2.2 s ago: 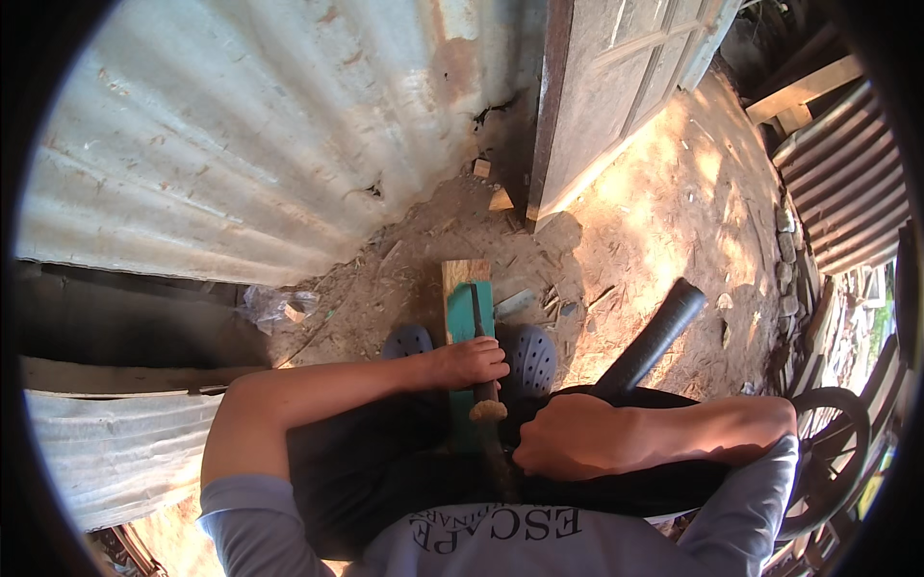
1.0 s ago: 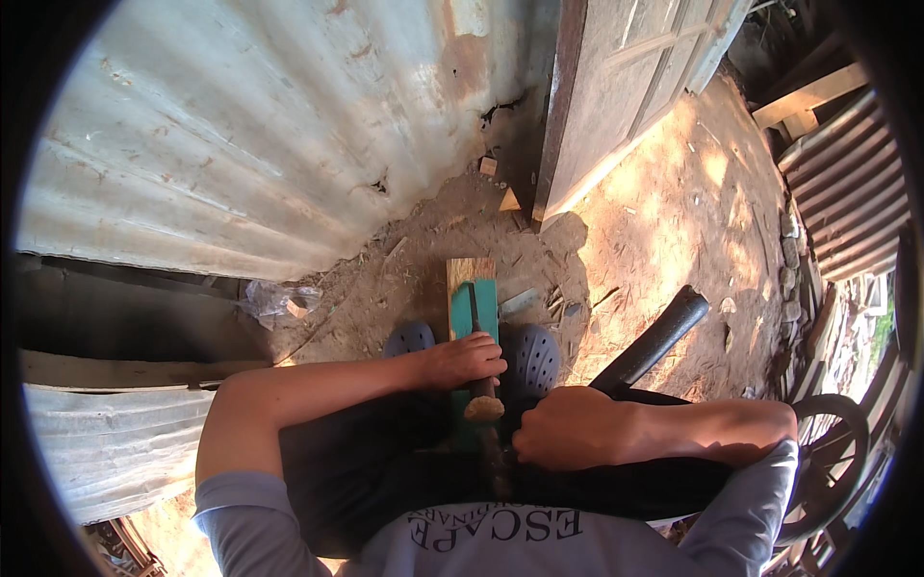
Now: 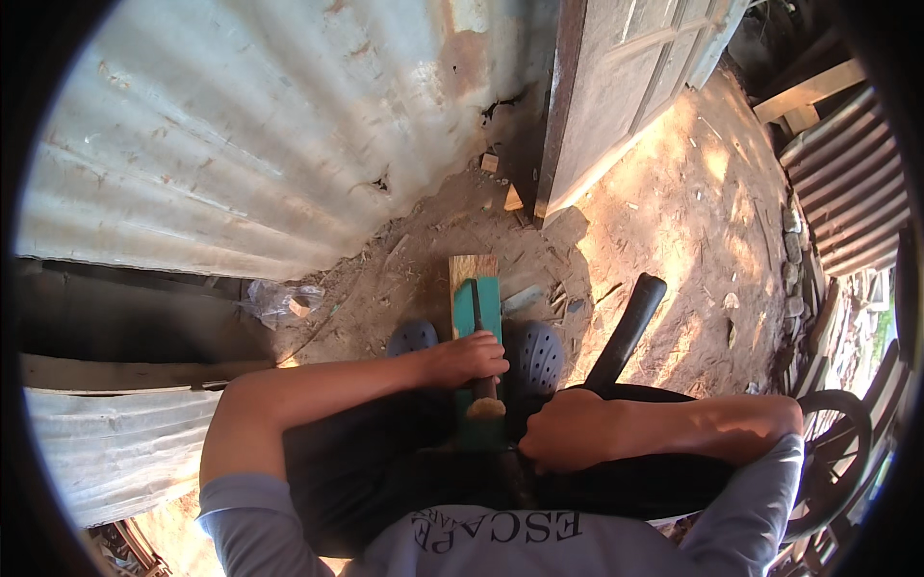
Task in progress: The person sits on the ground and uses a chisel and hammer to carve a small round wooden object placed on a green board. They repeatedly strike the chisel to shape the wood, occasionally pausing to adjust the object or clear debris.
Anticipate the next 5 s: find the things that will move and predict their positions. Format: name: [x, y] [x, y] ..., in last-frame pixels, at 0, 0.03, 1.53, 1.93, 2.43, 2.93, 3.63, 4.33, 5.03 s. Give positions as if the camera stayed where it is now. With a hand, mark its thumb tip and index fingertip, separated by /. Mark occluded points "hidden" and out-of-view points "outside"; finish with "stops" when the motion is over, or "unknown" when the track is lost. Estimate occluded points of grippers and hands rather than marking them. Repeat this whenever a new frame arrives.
chisel with wooden handle: [481, 349] [480, 350] [478, 354] [477, 355] [472, 359] [469, 361] [470, 363] [466, 363] [488, 286]
ball-peen hammer with black grip: [588, 395] [587, 398] [580, 397] [579, 404] [568, 406] [564, 403] [564, 407] [558, 411] [587, 291]
left hand: [495, 385]/[488, 373] [494, 384]/[487, 373] [493, 390]/[487, 376] [489, 393]/[486, 380] [482, 395]/[481, 381] [474, 384]/[476, 380] [476, 386]/[476, 381] [471, 383]/[471, 381] [517, 307]/[516, 288]
right hand: [532, 464]/[549, 445] [529, 461]/[546, 443] [525, 464]/[542, 451] [528, 462]/[537, 454] [516, 466]/[530, 455] [512, 466]/[529, 454] [508, 466]/[529, 452] [509, 464]/[525, 449] [575, 312]/[590, 307]

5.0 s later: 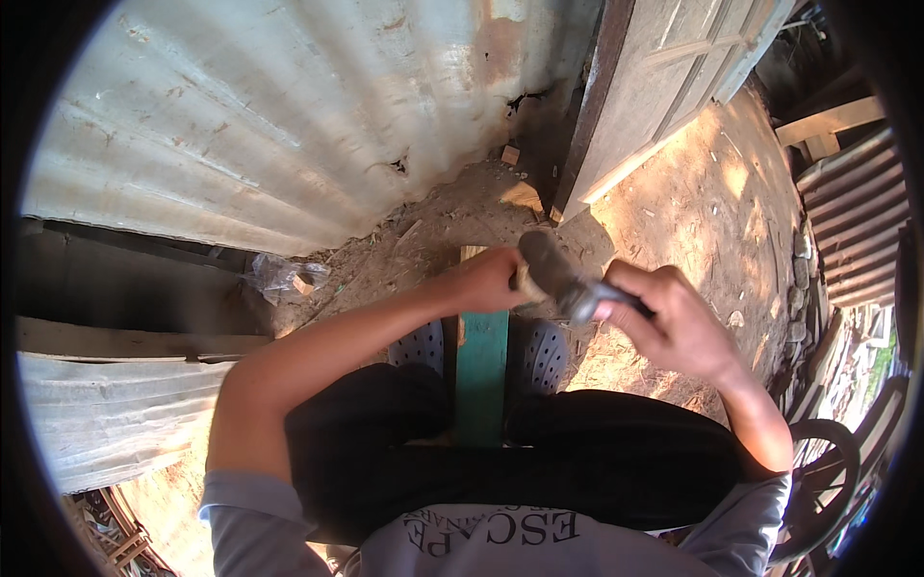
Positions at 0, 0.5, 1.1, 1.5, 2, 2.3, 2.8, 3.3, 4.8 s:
chisel with wooden handle: [508, 280] [561, 314] [561, 309] [562, 302] [565, 302] [565, 298] [548, 298] [559, 308] [440, 261]
ball-peen hammer with black grip: [614, 296] [668, 321] [676, 376] [677, 371] [685, 365] [659, 361] [655, 361] [664, 372] [610, 386]
small flat gray-green wood scrap: [538, 298] [538, 298] [538, 298] [538, 298] [538, 298] [538, 298] [538, 298] [538, 298] [544, 263]
left hand: [535, 304]/[536, 285] [581, 339]/[592, 320] [583, 324]/[591, 317] [584, 317]/[591, 310] [587, 319]/[598, 305] [588, 312]/[599, 296] [572, 318]/[580, 304] [584, 330]/[591, 313] [436, 277]/[450, 246]
right hand: [600, 316]/[613, 312] [661, 317]/[655, 323] [687, 365]/[667, 369] [689, 359]/[671, 362] [695, 350]/[682, 351] [666, 350]/[656, 354] [658, 349]/[647, 355] [667, 357]/[655, 365] [540, 270]/[541, 262]

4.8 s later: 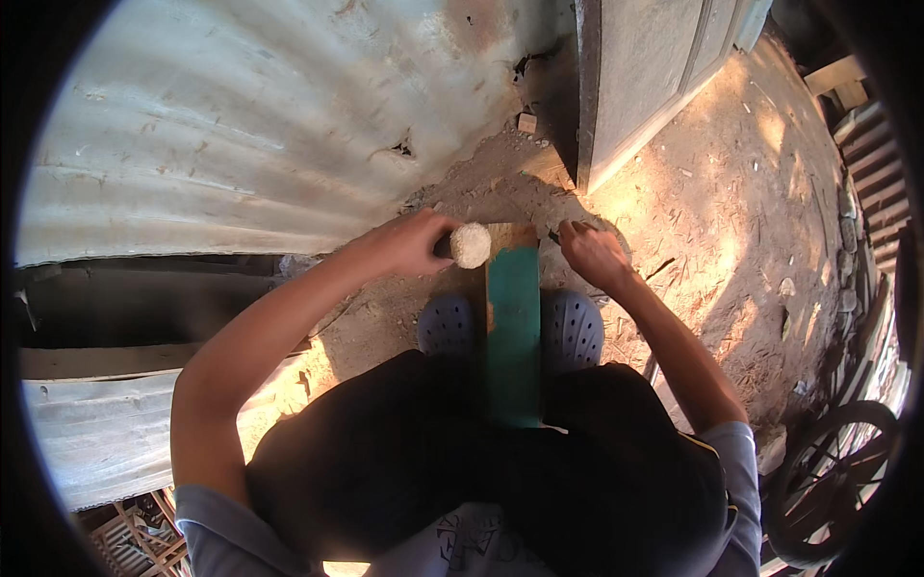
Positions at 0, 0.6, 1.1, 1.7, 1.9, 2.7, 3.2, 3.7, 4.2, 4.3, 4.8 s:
chisel with wooden handle: [450, 247] [459, 231] [455, 218] [452, 220] [449, 221] [449, 221] [448, 222] [449, 220] [444, 220] [452, 218] [446, 226]
small flat gray-green wood scrap: [560, 237] [512, 242] [556, 205] [515, 271] [576, 198] [522, 223] [511, 208] [528, 195] [511, 214] [487, 266] [503, 222]
left hand: [448, 264]/[460, 229] [462, 239]/[471, 214] [461, 228]/[471, 211] [458, 230]/[466, 211] [457, 231]/[465, 213] [459, 230]/[465, 216] [456, 232]/[459, 212] [458, 228]/[461, 212] [454, 228]/[454, 211] [457, 229]/[458, 211] [451, 236]/[452, 214]
right hand: [564, 244]/[565, 236] [536, 272]/[521, 248] [563, 241]/[547, 215] [535, 279]/[531, 267] [571, 213]/[578, 213] [544, 247]/[534, 233] [531, 230]/[529, 221] [532, 224]/[524, 212] [520, 237]/[512, 223] [507, 263]/[494, 249] [518, 245]/[505, 227]

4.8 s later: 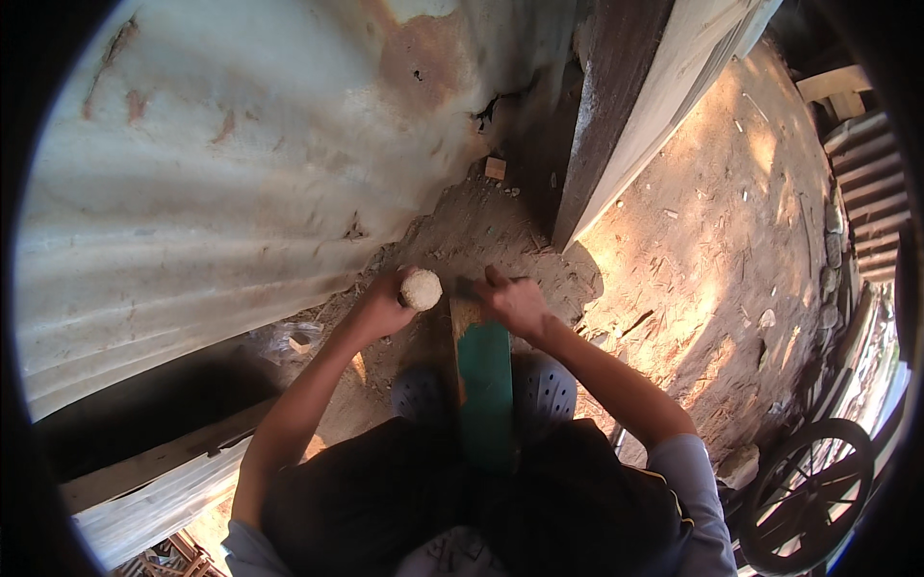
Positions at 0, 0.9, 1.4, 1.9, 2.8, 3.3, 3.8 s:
chisel with wooden handle: [411, 290] [411, 293] [406, 288] [412, 286] [418, 290] [409, 296] [387, 301]
small flat gray-green wood scrap: [472, 288] [458, 253] [495, 235] [502, 259] [508, 272] [512, 276] [583, 294]
left hand: [418, 302]/[417, 274] [423, 299]/[420, 284] [418, 298]/[417, 273] [420, 298]/[416, 270] [424, 301]/[426, 277] [420, 307]/[418, 284] [399, 314]/[389, 285]
right hand: [489, 306]/[474, 288] [475, 286]/[463, 274] [498, 258]/[489, 243] [503, 263]/[501, 260] [518, 268]/[514, 269] [526, 265]/[522, 265] [596, 295]/[601, 290]

